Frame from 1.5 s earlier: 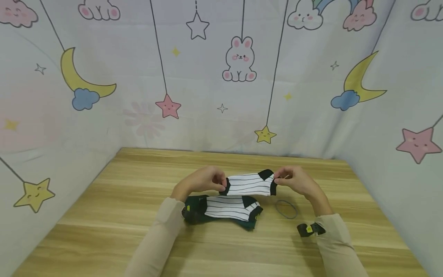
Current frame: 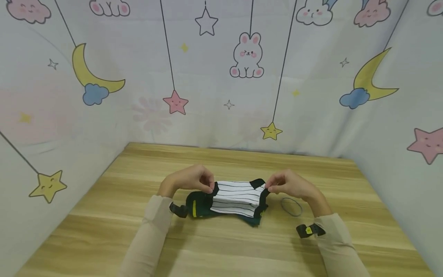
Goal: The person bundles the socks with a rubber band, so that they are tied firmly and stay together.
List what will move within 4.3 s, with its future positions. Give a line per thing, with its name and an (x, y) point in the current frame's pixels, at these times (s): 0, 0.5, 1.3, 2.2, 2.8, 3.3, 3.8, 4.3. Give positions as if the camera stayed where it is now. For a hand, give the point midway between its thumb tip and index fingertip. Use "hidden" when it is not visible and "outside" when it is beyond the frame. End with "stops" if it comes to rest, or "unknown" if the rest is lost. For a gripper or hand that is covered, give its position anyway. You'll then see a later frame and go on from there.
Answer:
white striped sock with black heel and toe: (239, 192) (238, 197) (235, 201) stops
left hand: (208, 190) (207, 193) (205, 196) (205, 202) (213, 199) (223, 193) (233, 191) (241, 192)
right hand: (263, 187) (262, 193) (261, 202) (261, 206) (262, 204) (264, 201) (266, 194) (273, 194)

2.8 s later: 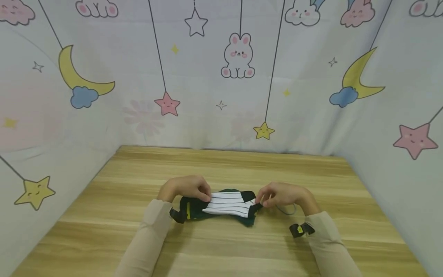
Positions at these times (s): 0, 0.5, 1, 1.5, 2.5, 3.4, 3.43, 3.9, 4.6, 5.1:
thin blue rubber band: (286, 205) (286, 205) (286, 205) (286, 205) (286, 205) (284, 205) (284, 205) (285, 205) (283, 193) (279, 185)
left hand: (206, 200) (217, 194) (226, 192) (235, 192) (237, 198) (234, 201) (234, 201) (231, 205) (229, 202) (231, 196)
right hand: (256, 204) (257, 201) (260, 194) (267, 193) (272, 196) (273, 200) (273, 200) (273, 198) (274, 187) (272, 177)

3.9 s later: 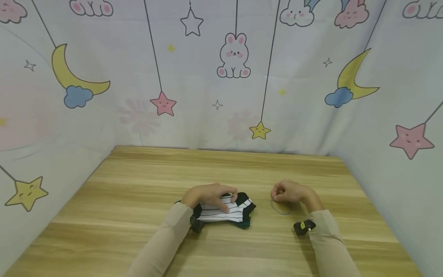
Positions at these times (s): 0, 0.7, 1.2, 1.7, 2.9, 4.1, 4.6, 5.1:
white striped sock with black heel and toe: (224, 210) (223, 209) (223, 204) (225, 192) (228, 177) (231, 180) (228, 189) (228, 193)
stack of dark green and striped socks: (219, 214) (218, 214) (218, 209) (220, 197) (224, 183) (227, 186) (223, 194) (223, 198)
thin blue rubber band: (280, 205) (279, 193) (274, 185) (275, 180) (262, 168) (257, 166) (252, 173) (245, 174)
left hand: (227, 205) (225, 202) (226, 196) (227, 182) (227, 168) (231, 168) (233, 175) (237, 179)
right hand: (269, 198) (270, 187) (268, 177) (267, 168) (256, 164) (246, 163) (240, 168) (236, 174)

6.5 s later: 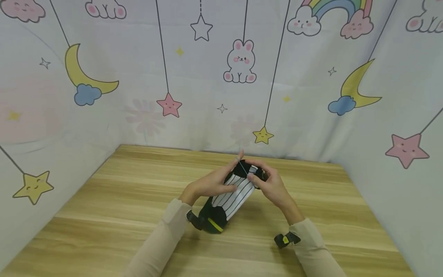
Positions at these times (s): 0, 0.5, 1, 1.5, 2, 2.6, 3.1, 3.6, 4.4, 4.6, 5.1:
white striped sock with black heel and toe: (235, 192) (245, 178) (252, 178) (250, 183) (244, 192) (238, 194) (232, 183) (234, 178) (230, 172) (229, 172) (229, 168)
stack of dark green and striped socks: (229, 199) (239, 185) (247, 186) (246, 190) (242, 198) (238, 200) (233, 190) (234, 184) (230, 177) stops
thin blue rubber band: (244, 169) (249, 168) (256, 169) (256, 173) (252, 181) (249, 184) (244, 174) (245, 171) stops
left hand: (236, 168) (236, 168) (241, 176) (240, 179) (245, 184) (240, 178) (232, 169) (231, 167) (227, 160) (226, 158) (223, 155)
right hand: (244, 167) (257, 158) (264, 155) (260, 157) (249, 163) (246, 163) (249, 165) (251, 168) (253, 172) (255, 175) (252, 174)

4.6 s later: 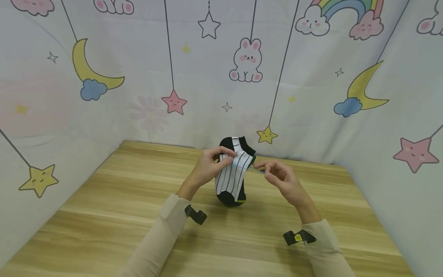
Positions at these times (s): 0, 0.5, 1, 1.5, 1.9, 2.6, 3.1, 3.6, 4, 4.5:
white striped sock with black heel and toe: (233, 171) (234, 167) (234, 171) (233, 172) (235, 173) (240, 163) (239, 167) (243, 181) (243, 191) (240, 195)
stack of dark green and striped socks: (234, 176) (235, 174) (235, 178) (235, 178) (236, 180) (242, 169) (239, 173) (242, 186) (238, 195) (234, 197)
thin blue rubber band: (251, 168) (249, 170) (249, 172) (247, 178) (254, 186) (269, 164) (267, 160) (279, 164) (269, 168) (256, 173)
left hand: (230, 157) (228, 153) (231, 156) (231, 157) (233, 158) (231, 151) (232, 157) (241, 169) (245, 180) (249, 180)
right hand: (260, 174) (257, 174) (261, 171) (257, 188) (262, 203) (289, 155) (270, 151) (264, 156) (253, 164) (243, 174)

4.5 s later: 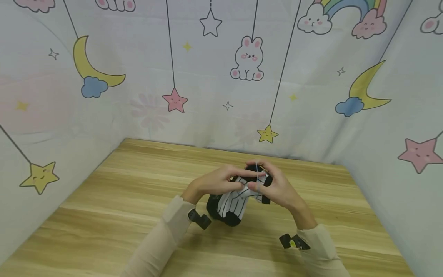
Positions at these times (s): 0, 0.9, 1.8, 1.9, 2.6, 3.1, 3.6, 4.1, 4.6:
white striped sock with black heel and toe: (240, 194) (245, 183) (246, 175) (246, 175) (249, 175) (253, 170) (246, 170) (232, 172) (232, 185)
stack of dark green and striped socks: (234, 196) (238, 185) (240, 178) (241, 178) (244, 179) (247, 175) (237, 173) (225, 174) (225, 186)
thin blue rubber band: (257, 172) (247, 167) (248, 166) (248, 166) (253, 166) (259, 162) (254, 165) (241, 170) (239, 183)
left hand: (249, 179) (245, 163) (241, 162) (242, 164) (240, 168) (239, 168) (225, 159) (211, 167) (215, 179)
right hand: (243, 173) (254, 164) (262, 158) (263, 158) (266, 156) (271, 153) (271, 152) (257, 166) (250, 181)

